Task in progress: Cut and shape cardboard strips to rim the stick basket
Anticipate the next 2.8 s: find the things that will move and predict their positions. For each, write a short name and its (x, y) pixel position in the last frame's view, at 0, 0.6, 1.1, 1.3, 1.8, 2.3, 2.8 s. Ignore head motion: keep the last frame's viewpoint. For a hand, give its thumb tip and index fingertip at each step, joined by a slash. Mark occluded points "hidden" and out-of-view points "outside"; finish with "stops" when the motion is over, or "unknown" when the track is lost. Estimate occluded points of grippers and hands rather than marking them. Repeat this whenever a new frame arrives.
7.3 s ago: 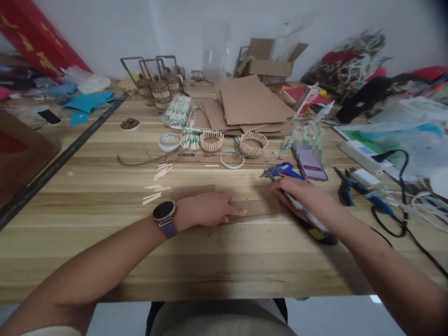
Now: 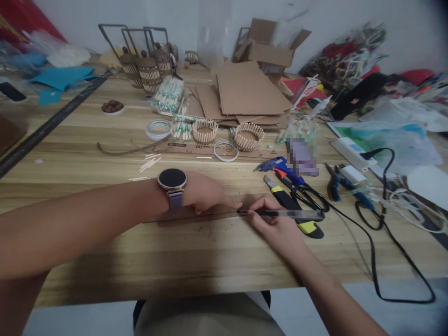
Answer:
black pen with clear barrel: (281, 214) (310, 209) (274, 222) (271, 222) (267, 220) (277, 222) (282, 218)
long straight cardboard strip: (203, 213) (215, 210) stops
right hand: (248, 211)/(251, 216) (272, 206)/(274, 212) (262, 206)/(253, 205) (259, 206)/(249, 205) (260, 207)/(250, 204) (247, 216)/(242, 216) (253, 213)/(248, 214)

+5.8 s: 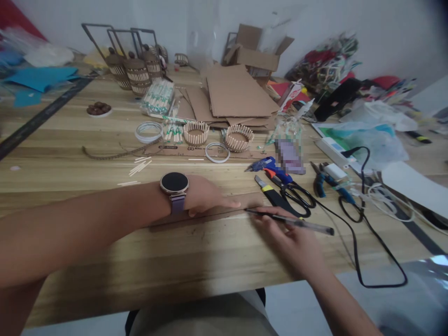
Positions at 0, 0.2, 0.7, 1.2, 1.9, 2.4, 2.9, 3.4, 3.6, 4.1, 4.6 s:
black pen with clear barrel: (290, 220) (327, 223) (237, 184) (214, 178) stops
black and yellow utility knife: (277, 199) (277, 199) (277, 199) (277, 199) (277, 199) (277, 199) (277, 199) (277, 199) (277, 199) (302, 194) (344, 210)
long straight cardboard strip: (210, 211) (209, 212) (208, 210) (202, 190) (193, 164) (187, 163) stops
left hand: (191, 204)/(239, 206) (188, 204)/(239, 206) (199, 208)/(222, 211) unknown
right hand: (264, 216)/(257, 213) (291, 213)/(285, 208) (241, 177)/(235, 170) (262, 174)/(256, 173) (277, 184)/(268, 182) (276, 183)/(271, 183) (251, 176)/(246, 178) (308, 179)/(302, 183) (307, 187)/(303, 192) (287, 202)/(282, 203) (267, 193)/(262, 201)

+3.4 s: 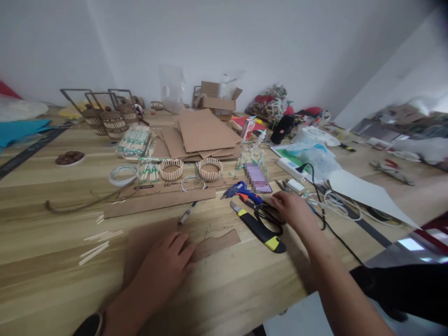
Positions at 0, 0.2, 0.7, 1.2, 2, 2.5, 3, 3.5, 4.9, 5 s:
black and yellow utility knife: (258, 228) (258, 228) (254, 221) (249, 242) (215, 257) (198, 259) (177, 249) (179, 226) (209, 225) (209, 225)
left hand: (186, 262)/(193, 251) (187, 265)/(193, 256) (188, 265)/(196, 254) (194, 250)/(199, 242) (176, 251)/(180, 236) (177, 231)/(180, 214) (185, 235)/(187, 213) stops
right hand: (274, 199)/(271, 202) (274, 206)/(273, 211) (261, 224)/(259, 225) (236, 221)/(236, 228) (223, 249)/(219, 240) (220, 245)/(216, 241) (199, 254)/(199, 251) (210, 231)/(212, 231) (211, 244)/(199, 246) (211, 244)/(193, 244)

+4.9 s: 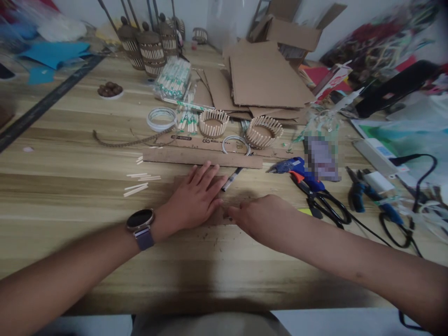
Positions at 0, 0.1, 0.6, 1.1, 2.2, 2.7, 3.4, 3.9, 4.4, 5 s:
black and yellow utility knife: (304, 212) (305, 212) (305, 216) (308, 214) (306, 217) (308, 218) (312, 220) (312, 219) (316, 221) (316, 222)
right hand: (248, 216)/(232, 214) (249, 217)/(226, 209) (246, 219)/(229, 216) (251, 215)/(230, 214) (240, 219)/(228, 218) (245, 218)/(231, 219) (250, 218)/(230, 214) (254, 218)/(239, 220) stops

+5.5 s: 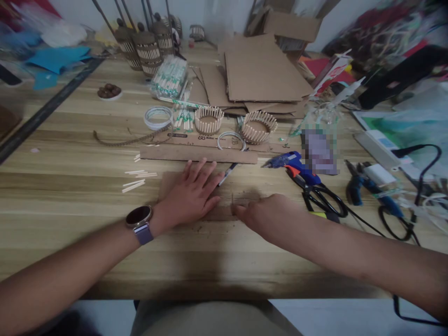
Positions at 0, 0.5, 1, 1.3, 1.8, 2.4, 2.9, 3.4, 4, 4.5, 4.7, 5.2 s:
black and yellow utility knife: (319, 215) (331, 216) (344, 216) (349, 216) (351, 214) (362, 214) (368, 216) (281, 202) (286, 215) stops
right hand: (260, 212)/(242, 214) (271, 211)/(254, 214) (275, 212)/(264, 215) (279, 211)/(267, 215) (282, 210)/(267, 213) (292, 210)/(277, 213) (297, 211)/(282, 214) (292, 213)/(282, 206) (315, 148)/(332, 139) unknown

